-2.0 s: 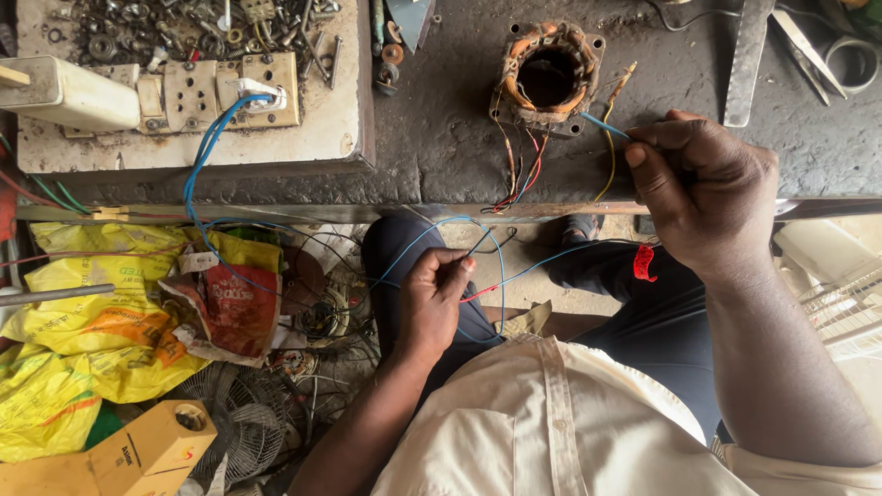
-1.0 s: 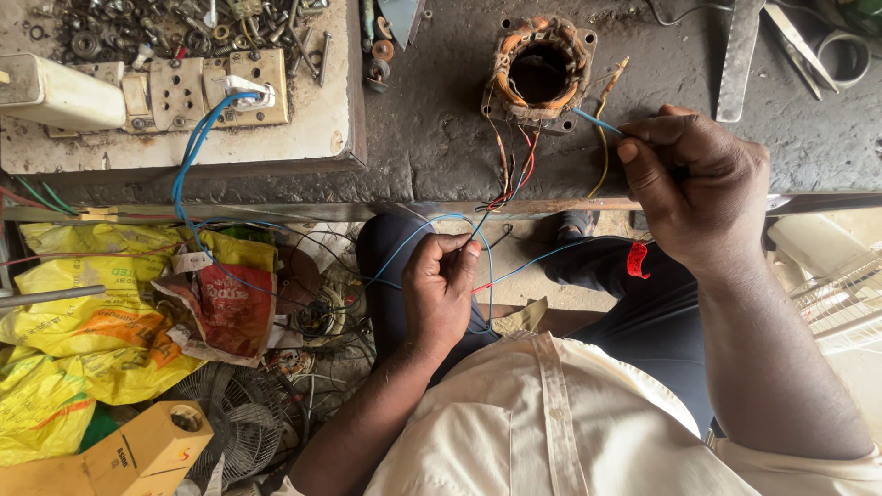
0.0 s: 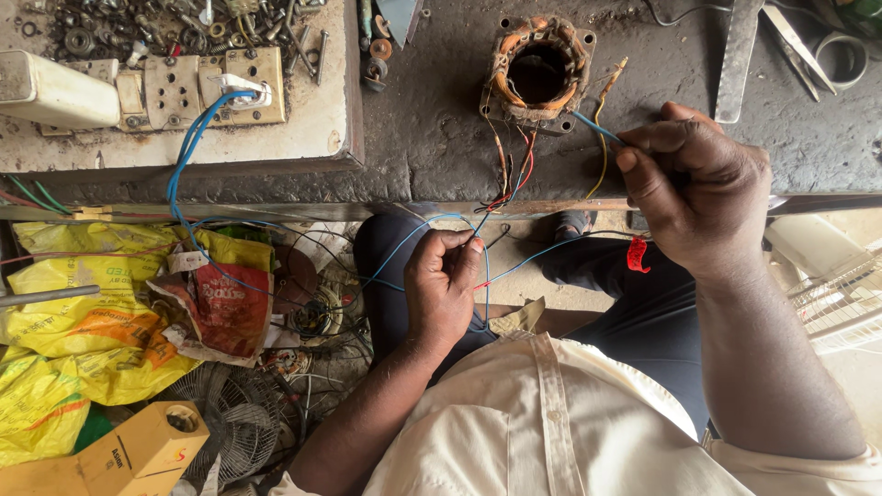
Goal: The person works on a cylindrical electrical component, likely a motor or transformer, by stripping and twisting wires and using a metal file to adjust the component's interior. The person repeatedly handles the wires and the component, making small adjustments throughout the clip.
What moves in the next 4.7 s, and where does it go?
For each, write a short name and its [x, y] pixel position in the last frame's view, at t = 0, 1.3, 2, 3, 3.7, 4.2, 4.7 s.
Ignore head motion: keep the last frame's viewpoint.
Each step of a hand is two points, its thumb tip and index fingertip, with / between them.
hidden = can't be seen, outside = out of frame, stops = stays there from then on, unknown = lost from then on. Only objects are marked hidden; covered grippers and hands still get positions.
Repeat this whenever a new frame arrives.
short yellow wire: [601, 134] [601, 134] [601, 134] [601, 134] [618, 166] [621, 169] [606, 185]
blue test lead wire: [477, 231] [499, 254] [499, 265] [396, 215] [445, 140] [445, 144] [446, 151]
blue test lead wire with red tape: [604, 131] [620, 123] [651, 125] [558, 259] [551, 213] [547, 210] [543, 214]
left hand: [480, 243]/[473, 241] [492, 274]/[487, 270] [499, 285]/[491, 290] [382, 234]/[414, 229] [440, 164]/[464, 176] [443, 166]/[465, 181] [444, 174]/[466, 188]
right hand: [622, 148]/[631, 154] [642, 149]/[649, 141] [673, 155]/[682, 142] [709, 111]/[728, 56] [645, 94]/[657, 44] [635, 96]/[644, 66] [624, 127]/[641, 110]

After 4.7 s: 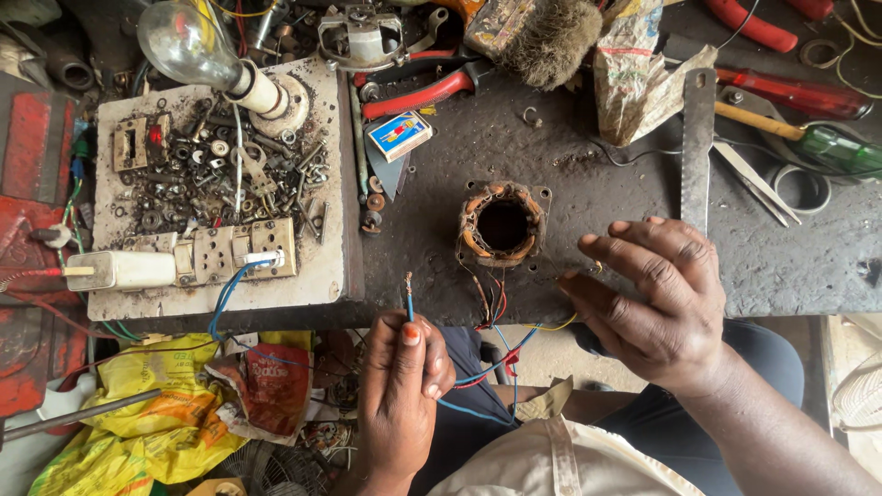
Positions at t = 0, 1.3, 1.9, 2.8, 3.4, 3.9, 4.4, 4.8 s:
short yellow wire: [569, 317] [579, 299] stops
blue test lead wire: [409, 309] [409, 309] [418, 320] [663, 446] outside [649, 486] [572, 441] [572, 441]
blue test lead wire with red tape: [499, 362] [495, 358] [501, 364] [713, 311] outside [771, 470] hidden hidden
left hand: [408, 330]/[429, 339] [407, 329]/[426, 337] [415, 339]/[432, 346] outside/[574, 437] [525, 472]/[519, 440] [455, 466]/[450, 412] [412, 273]/[393, 224] [473, 214]/[466, 179]
right hand: [564, 284]/[569, 280] [572, 196]/[571, 177] [601, 395]/[612, 385] outside/[594, 481] outside [749, 452]/[751, 425] [661, 345]/[681, 305] [627, 305]/[648, 232]

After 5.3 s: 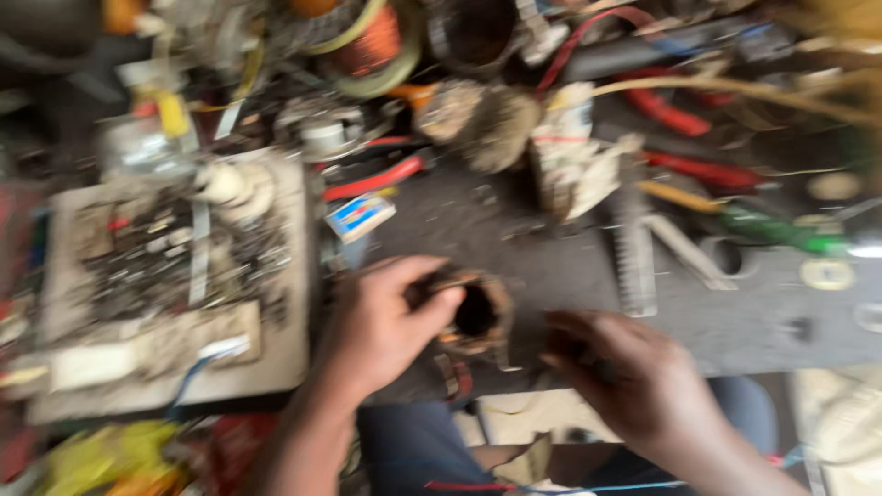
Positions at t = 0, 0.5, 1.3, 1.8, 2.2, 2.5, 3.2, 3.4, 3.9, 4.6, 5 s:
short yellow wire: [533, 392] [518, 432] [500, 397] [494, 426] [489, 447] [497, 444] [498, 428] [488, 436] [464, 421] [531, 453] [597, 354]
left hand: [455, 293]/[443, 266] [453, 305]/[444, 270] [501, 401]/[488, 390] [531, 399]/[519, 382] [504, 488]/[478, 443] [498, 478]/[475, 455] [491, 471]/[473, 454] [484, 473]/[467, 456] [461, 463]/[447, 451] [535, 480]/[525, 457] [595, 394]/[596, 371]
right hand: [556, 360]/[560, 316] [526, 425]/[523, 393] [511, 424]/[511, 393] [520, 421]/[525, 394] [504, 445]/[517, 405] [513, 441]/[530, 412] [507, 382]/[514, 367] [539, 366]/[550, 358] [513, 392]/[523, 367] [541, 363]/[550, 352] [618, 412]/[606, 335]

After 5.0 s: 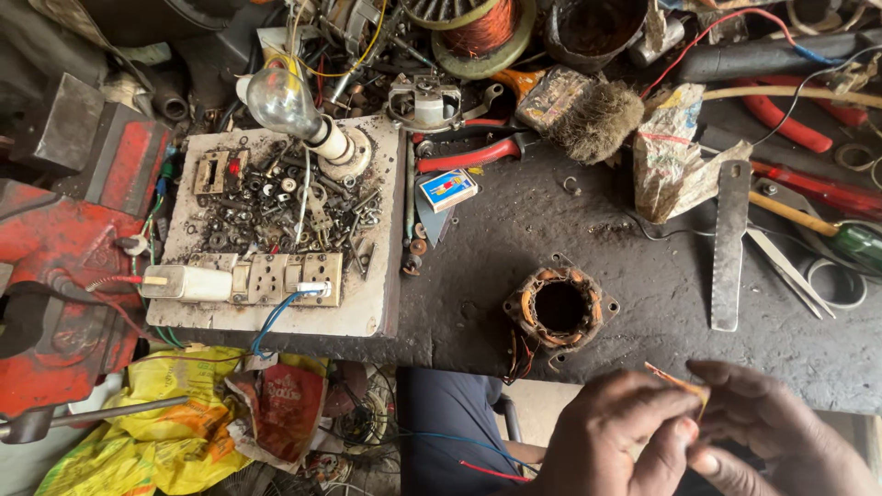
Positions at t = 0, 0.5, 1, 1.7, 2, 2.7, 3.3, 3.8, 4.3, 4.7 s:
motor stator with copper windings: [560, 306] [560, 306] [568, 308] [567, 307] [566, 305] [573, 302] [585, 302] [591, 300] [596, 297] [602, 298]
short yellow wire: [689, 387] [669, 306] [685, 300] [695, 296] [697, 294] [719, 294] stops
flat serrated metal blade: [729, 245] [729, 245] [729, 245] [729, 245] [729, 245] [729, 245] [723, 229] [728, 302] [734, 387] [739, 451]
crumpled paper wrapper: [675, 157] [675, 157] [675, 157] [675, 157] [675, 157] [675, 157] [682, 162] [710, 166] stops
left hand: [687, 423]/[692, 401] [534, 370]/[538, 342] [563, 349]/[553, 342] [561, 335]/[549, 331] [554, 338]/[546, 329] [565, 317]/[556, 307] [568, 321]/[555, 319] [573, 322]/[560, 320] [576, 319]/[568, 313] [575, 322]/[582, 308]
right hand: [699, 455]/[699, 372] [720, 322]/[721, 291] [695, 323]/[708, 288] [706, 320]/[722, 284] [704, 321]/[726, 284] outside [714, 274]/[771, 213] [875, 251]/outside unknown

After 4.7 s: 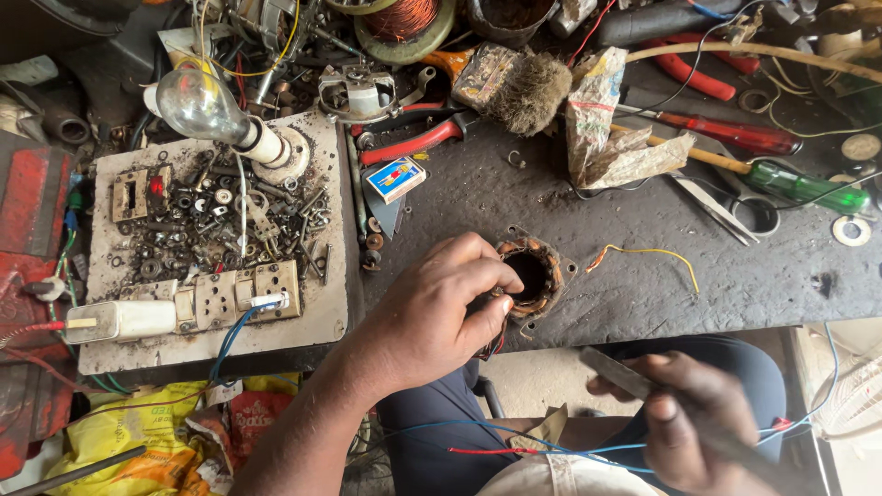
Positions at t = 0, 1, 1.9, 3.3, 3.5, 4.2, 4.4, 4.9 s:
flat serrated metal blade: [668, 402] [595, 395] [585, 355] [556, 343] [554, 343] [550, 340] stops
left hand: [502, 304]/[508, 289] [480, 313]/[487, 299] stops
right hand: [656, 403]/[656, 371] [612, 412]/[607, 367] [589, 343]/[604, 337] [568, 320]/[578, 310] stops

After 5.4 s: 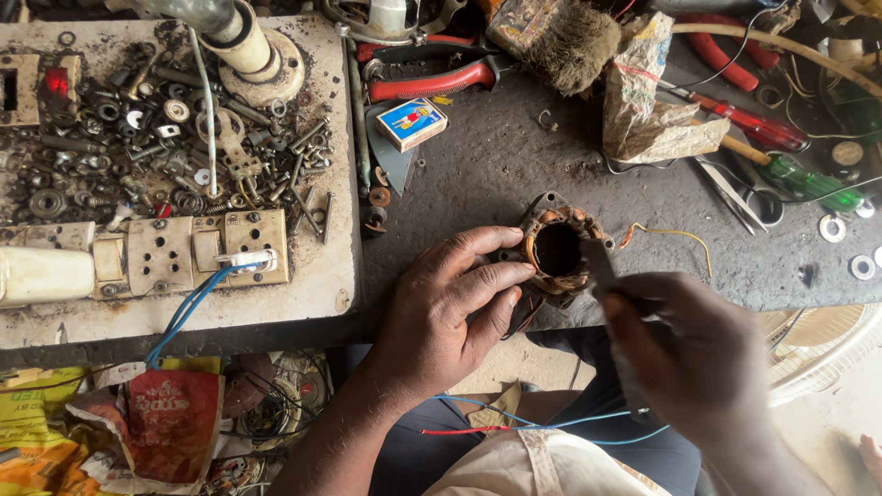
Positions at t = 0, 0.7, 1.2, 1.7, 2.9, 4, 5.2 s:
flat serrated metal blade: [617, 328] [644, 311] [596, 392] [593, 372] [594, 375] [592, 371] [573, 290]
left hand: [517, 292]/[527, 266] [507, 289]/[517, 268] [504, 287]/[515, 266] [503, 287]/[512, 270] stops
right hand: [623, 308]/[628, 294] [664, 332]/[667, 317] [594, 371]/[578, 366] [588, 347]/[568, 341] [589, 347]/[571, 344] [587, 351]/[573, 347] [569, 300]/[588, 290]

